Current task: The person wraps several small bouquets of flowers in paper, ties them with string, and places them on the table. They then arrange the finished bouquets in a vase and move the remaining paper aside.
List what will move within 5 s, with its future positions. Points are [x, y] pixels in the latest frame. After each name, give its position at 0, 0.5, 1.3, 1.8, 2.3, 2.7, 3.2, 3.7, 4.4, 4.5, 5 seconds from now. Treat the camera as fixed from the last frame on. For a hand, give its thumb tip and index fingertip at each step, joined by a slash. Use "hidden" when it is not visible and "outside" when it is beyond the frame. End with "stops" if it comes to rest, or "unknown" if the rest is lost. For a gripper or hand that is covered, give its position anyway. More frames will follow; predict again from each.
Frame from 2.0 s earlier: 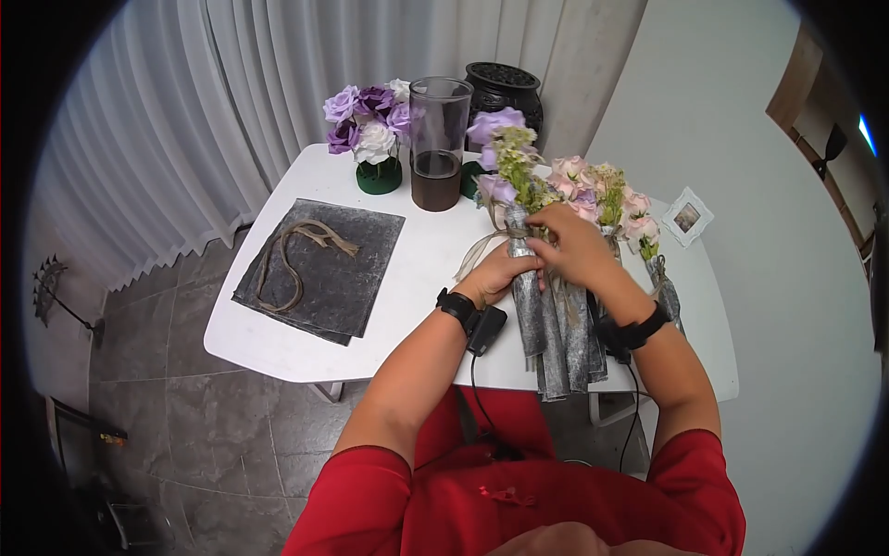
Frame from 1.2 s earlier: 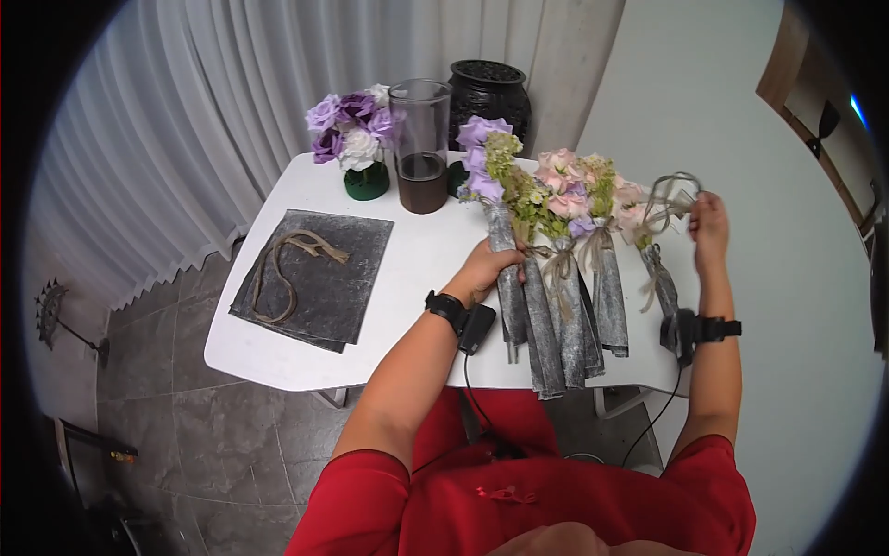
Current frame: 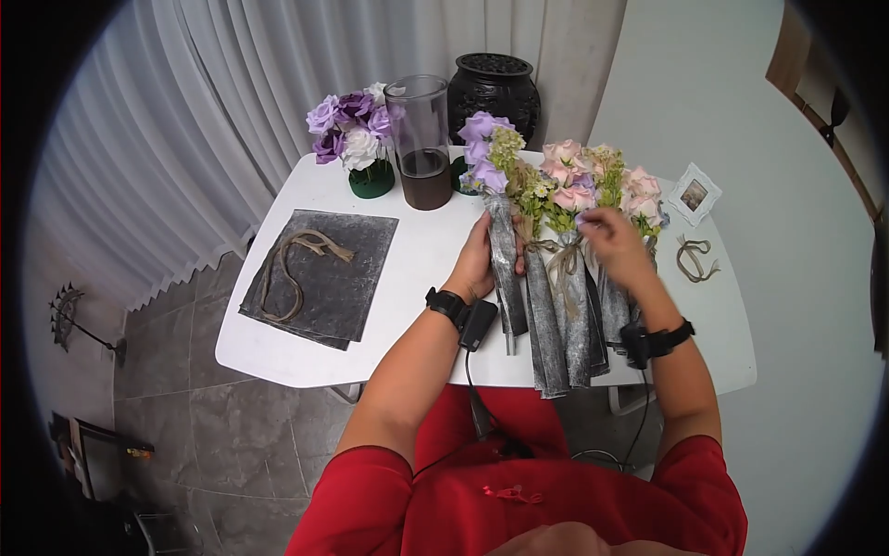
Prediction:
purple rose bouquet: [496, 178] [505, 167] [512, 165] [527, 199] [496, 210] [497, 196] [516, 207] [565, 4] [420, 42] [411, 58] [402, 62]
gray wrapping paper sheet: [507, 271] [511, 272] [520, 266] [564, 280] [608, 271] [599, 282] [571, 282] stops
left hand: [499, 220]/[524, 222] [527, 239]/[506, 210] [536, 253]/[516, 209] [505, 216]/[532, 227] [514, 235]/[517, 231] [512, 230]/[514, 231] [530, 288]/[536, 283] [475, 207]/[492, 217] [501, 217]/[499, 222] [502, 216]/[499, 222] [510, 225]/[511, 230]
right hand: [588, 228]/[590, 220] [507, 217]/[530, 192] [545, 213]/[544, 209] [599, 218]/[598, 206] [674, 211]/[663, 203] [618, 223]/[615, 217] [497, 237]/[493, 250] outside/[535, 4] [397, 59]/[416, 45] [387, 77]/[407, 63] [615, 190]/[624, 171]

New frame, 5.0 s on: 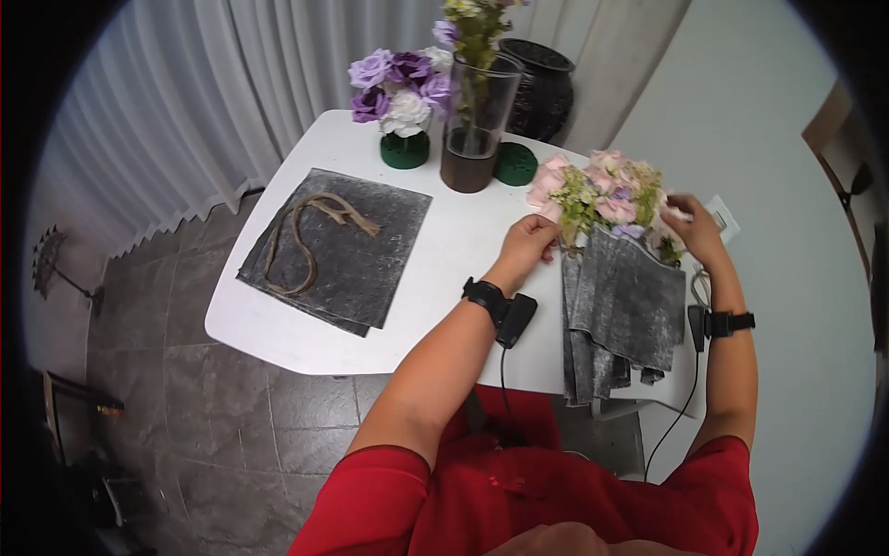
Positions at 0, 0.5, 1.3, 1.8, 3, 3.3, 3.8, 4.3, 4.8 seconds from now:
gray wrapping paper sheet: [628, 299] [633, 301] [624, 268] [596, 279] [458, 260] stops
long piece of twine: [306, 229] [306, 229] [306, 229] [306, 229] [289, 224] [284, 226] [692, 242] [739, 337] [722, 334]
left hand: [558, 227]/[557, 232] [580, 265]/[575, 261] [570, 242]/[573, 229] [558, 246]/[546, 228] [264, 269]/[260, 251] [246, 242]/[243, 245] [728, 236]/[729, 231] [755, 298]/[750, 290] [554, 235]/[547, 224]
right hand: [663, 214]/[671, 196] [671, 291]/[677, 287] [679, 246]/[675, 238] [640, 252]/[639, 249] [636, 252]/[634, 247] [636, 251]/[633, 248] [634, 251]/[630, 248] [615, 253]/[609, 245] [633, 250]/[631, 247]

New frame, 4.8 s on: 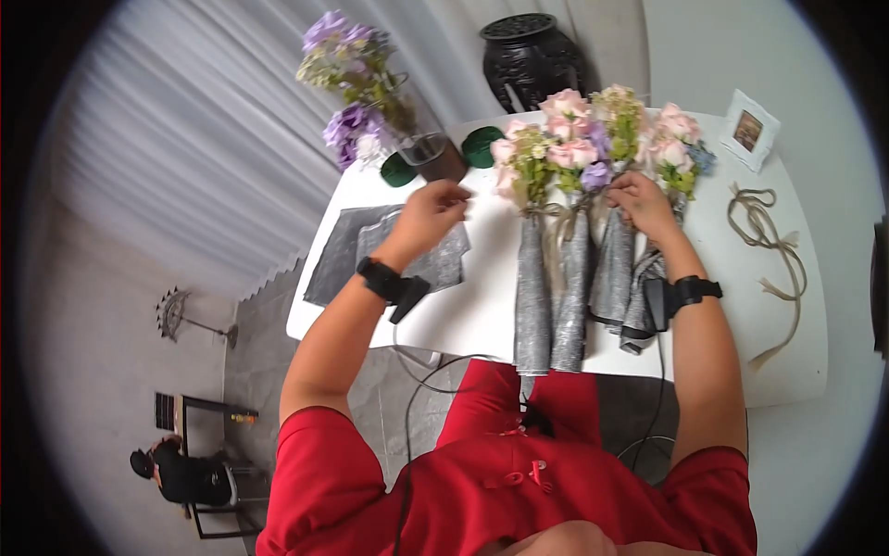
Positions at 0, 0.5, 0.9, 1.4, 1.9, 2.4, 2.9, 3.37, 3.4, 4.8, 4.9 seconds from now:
gray wrapping paper sheet: [438, 257] [418, 253] [412, 250] [361, 248] [365, 244] [356, 250] stops
pink rose bouquet: [525, 174] [525, 174] [525, 174] [525, 174] [525, 174] [524, 168] [505, 146] [539, 138] stops
gray wrapping paper sheet: [532, 296] [532, 296] [532, 296] [532, 296] [532, 296] [534, 298] [518, 283] [530, 285] stops
piece of twine: [536, 211] [536, 211] [536, 211] [536, 211] [536, 211] [542, 212] [506, 194] [527, 187] [528, 185] [502, 194] [495, 195]
left hand: [467, 209]/[466, 200] [363, 270]/[349, 276] [359, 259]/[351, 253] [311, 247]/[309, 224] [379, 253]/[369, 232] [541, 214]/[505, 194] [506, 185]/[493, 171] [524, 200]/[516, 168] [524, 200]/[516, 170] [534, 203]/[543, 194] [526, 199]/[541, 200]
right hand: [611, 192]/[612, 188] [612, 191]/[614, 189] [613, 192]/[614, 189] [613, 192]/[614, 190] [613, 193]/[614, 190] [613, 194]/[614, 191] [612, 191]/[612, 187] [529, 186]/[532, 172] [531, 186]/[533, 172] [535, 160]/[535, 154] [530, 161]/[530, 152]

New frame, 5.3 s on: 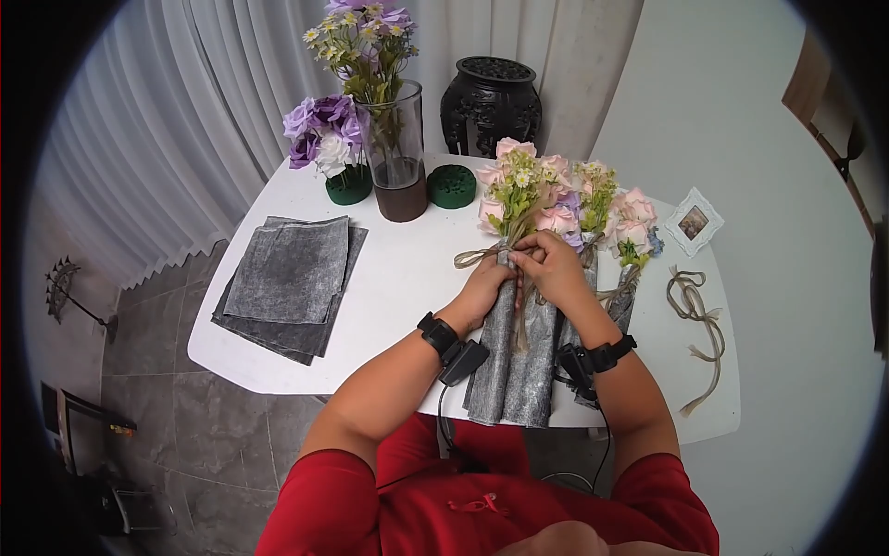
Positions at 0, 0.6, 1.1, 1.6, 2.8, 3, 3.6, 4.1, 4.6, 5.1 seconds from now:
pink rose bouquet: [514, 199] [527, 194] [492, 190] [499, 193] [509, 193] [517, 195] [518, 200] stops
gray wrapping paper sheet: [493, 345] [499, 345] [490, 320] [490, 319] [495, 325] [499, 329] [517, 338] [522, 344] [526, 350] [522, 340]
piece of twine: [496, 253] [533, 239] [651, 230] [699, 288] [686, 297] stops
left hand: [514, 263]/[521, 272] [528, 279]/[530, 259] [506, 261]/[502, 251] [509, 259]/[506, 251] [503, 247]/[502, 229] [516, 256]/[503, 232] [535, 285]/[510, 235] [538, 303]/[506, 234] [543, 309]/[507, 231] [512, 249]/[515, 232]
right hand: [514, 256]/[520, 249] [541, 240]/[547, 243] [681, 203]/[677, 206] [711, 263]/[710, 266] [521, 269]/[524, 248] [526, 263]/[528, 234] [521, 258]/[530, 243] [507, 278]/[531, 238] [516, 264]/[532, 241] [541, 257]/[536, 240]

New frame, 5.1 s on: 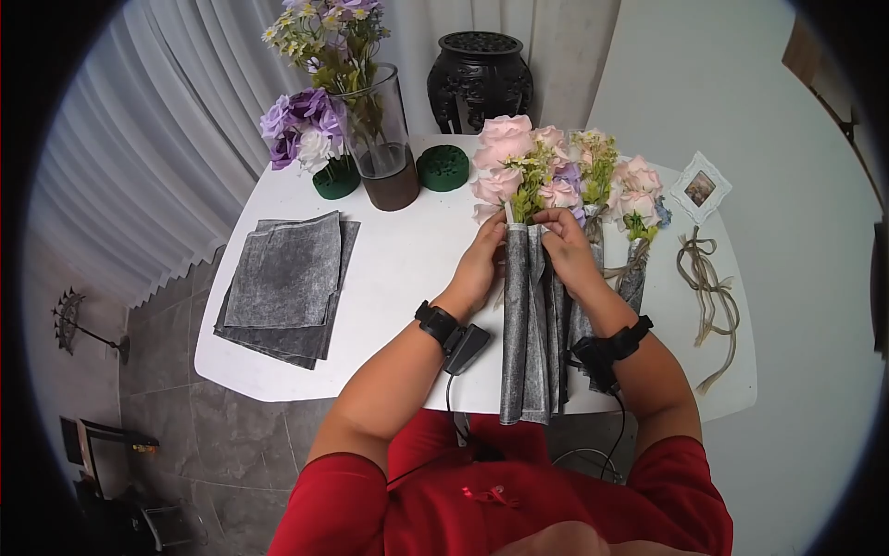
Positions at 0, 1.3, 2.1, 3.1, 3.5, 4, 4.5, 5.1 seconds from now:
pink rose bouquet: [511, 181] [455, 189] [471, 222] [474, 219] [461, 210] [368, 68] outside [375, 36]
gray wrapping paper sheet: [529, 324] [543, 304] [603, 289] [580, 299] [576, 299] [567, 296] stops
left hand: [510, 230]/[512, 212] [465, 204]/[485, 210] [489, 222]/[492, 232] [491, 222]/[496, 234] [473, 209]/[482, 206] [409, 53]/[413, 85] outside [391, 47]/[370, 37]
right hand: [542, 236]/[535, 218] [558, 229]/[545, 211] [615, 207]/[609, 199] [596, 203]/[589, 203] [597, 204]/[588, 202] [591, 207]/[583, 201] stops

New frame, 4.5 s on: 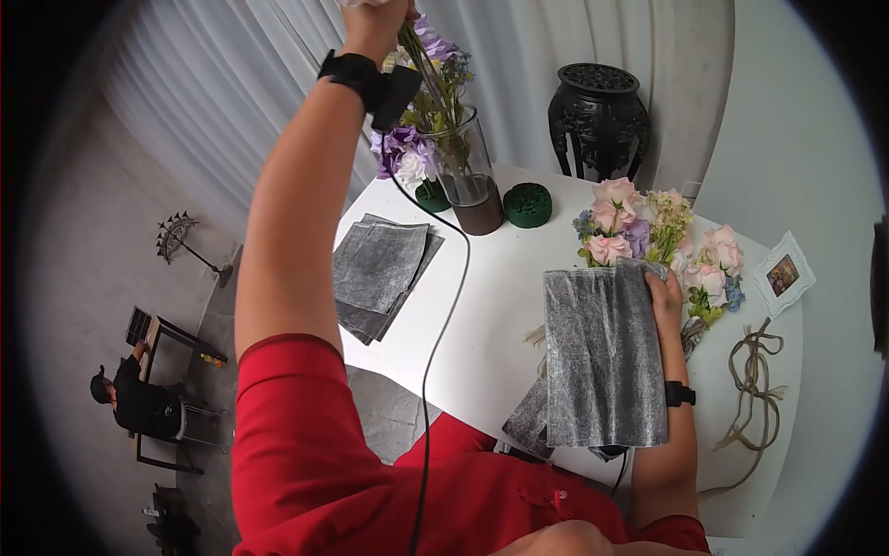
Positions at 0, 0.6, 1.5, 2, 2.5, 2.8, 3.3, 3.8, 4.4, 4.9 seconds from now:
pink rose bouquet: [411, 35] [448, 86] [455, 83] stops
gray wrapping paper sheet: [604, 356] [606, 356] [616, 337] [623, 341] [405, 356] [398, 384] [462, 391] [377, 268] [346, 287] [346, 287]
wrapped pink and purple bouquet: [611, 234] [611, 234] [611, 234] [611, 234] [611, 234] [611, 234] [611, 234] [611, 234] [611, 234] [595, 313]
left hand: outside [462, 98]/[448, 84] [331, 429]/[331, 427] [383, 390]/[386, 381] [377, 370]/[366, 306] [357, 342]/[368, 329] [411, 324]/[419, 315] [340, 252]/[319, 235] [331, 281]/[334, 264] [521, 328]/[529, 317]
right hand: [649, 273]/[644, 267] [649, 273]/[644, 269] [669, 272]/[664, 265] [660, 285]/[660, 266] [398, 360]/[400, 342] [394, 351]/[411, 342] [605, 445]/[634, 421] [596, 532]/[602, 523] [555, 458]/[567, 449] [546, 432]/[568, 428]

